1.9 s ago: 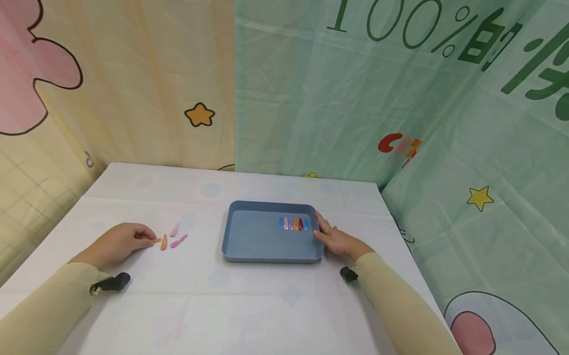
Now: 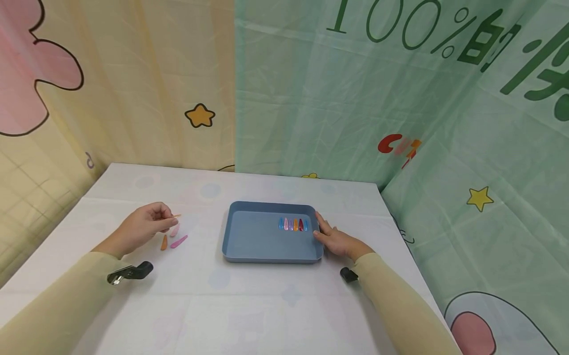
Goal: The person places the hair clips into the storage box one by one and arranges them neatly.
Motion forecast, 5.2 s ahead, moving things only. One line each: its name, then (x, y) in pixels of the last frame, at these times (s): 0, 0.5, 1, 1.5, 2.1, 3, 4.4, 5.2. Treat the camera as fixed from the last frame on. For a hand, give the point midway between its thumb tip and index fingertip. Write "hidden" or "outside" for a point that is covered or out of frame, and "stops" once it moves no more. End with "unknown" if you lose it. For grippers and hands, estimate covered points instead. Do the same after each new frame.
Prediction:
orange hair clip: (175, 216) (193, 207) (223, 206) (249, 207) (266, 210) (275, 216) (277, 221) (277, 221)
left hand: (169, 223) (190, 213) (222, 208) (248, 207) (265, 211) (274, 218) (277, 223) (276, 223)

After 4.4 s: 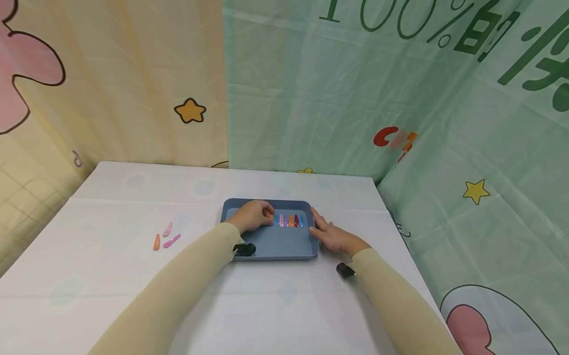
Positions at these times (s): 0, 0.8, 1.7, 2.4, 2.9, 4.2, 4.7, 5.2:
left hand: (271, 220) (271, 220) (271, 221) (271, 220) (271, 220) (172, 214) (150, 234) (156, 238)

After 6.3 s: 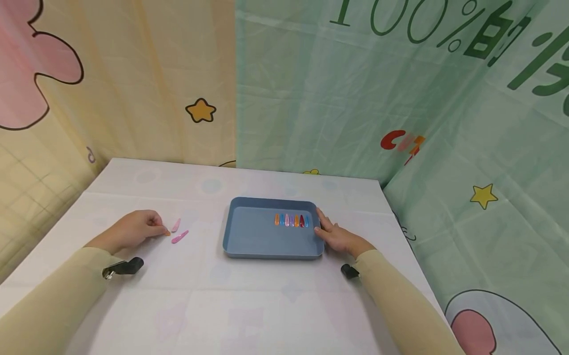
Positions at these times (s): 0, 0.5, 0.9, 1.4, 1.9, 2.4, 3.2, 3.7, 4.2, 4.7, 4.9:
orange hair clip: (167, 233) (168, 224) (173, 214) (184, 203) (210, 193) (233, 195) (252, 202) (265, 204) (270, 210) (270, 215) (271, 215)
left hand: (159, 233) (163, 223) (170, 213) (181, 201) (207, 196) (227, 203) (253, 202) (265, 204) (269, 210) (269, 215) (270, 216)

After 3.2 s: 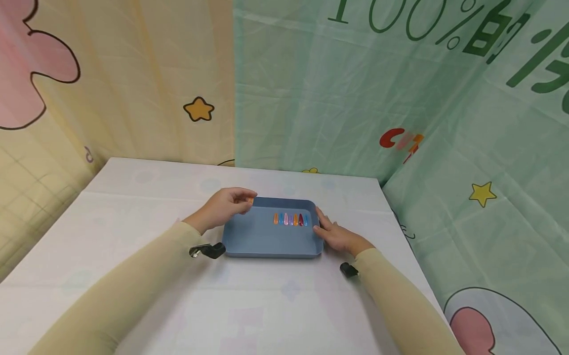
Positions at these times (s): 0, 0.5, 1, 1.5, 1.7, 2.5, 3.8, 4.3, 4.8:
orange hair clip: (251, 201) (263, 203) (268, 209) (269, 214) (270, 214) stops
left hand: (251, 201) (263, 203) (267, 209) (268, 214) (269, 215) stops

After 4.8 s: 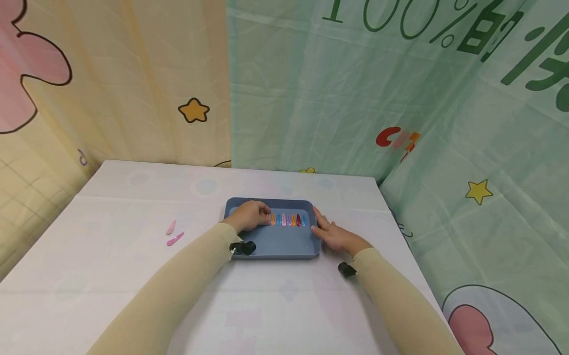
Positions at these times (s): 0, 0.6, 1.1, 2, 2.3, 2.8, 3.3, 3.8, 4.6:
left hand: (268, 219) (251, 201) (189, 204) (170, 221) stops

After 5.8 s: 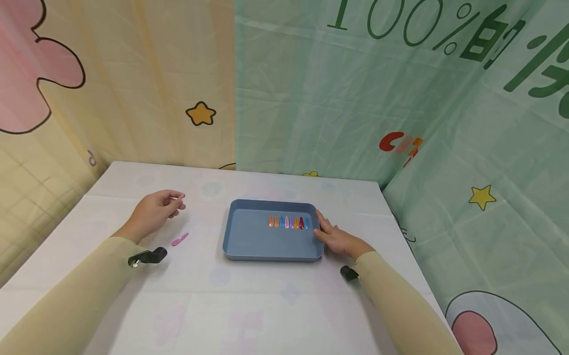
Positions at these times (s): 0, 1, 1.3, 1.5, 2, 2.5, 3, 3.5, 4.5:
light pink hair clip: (179, 199) (195, 198) (208, 199) (215, 198) (234, 202) (254, 209) (263, 212) (266, 215) (267, 218)
left hand: (179, 201) (193, 200) (207, 198) (214, 197) (235, 200) (253, 209) (262, 211) (265, 213) (266, 217)

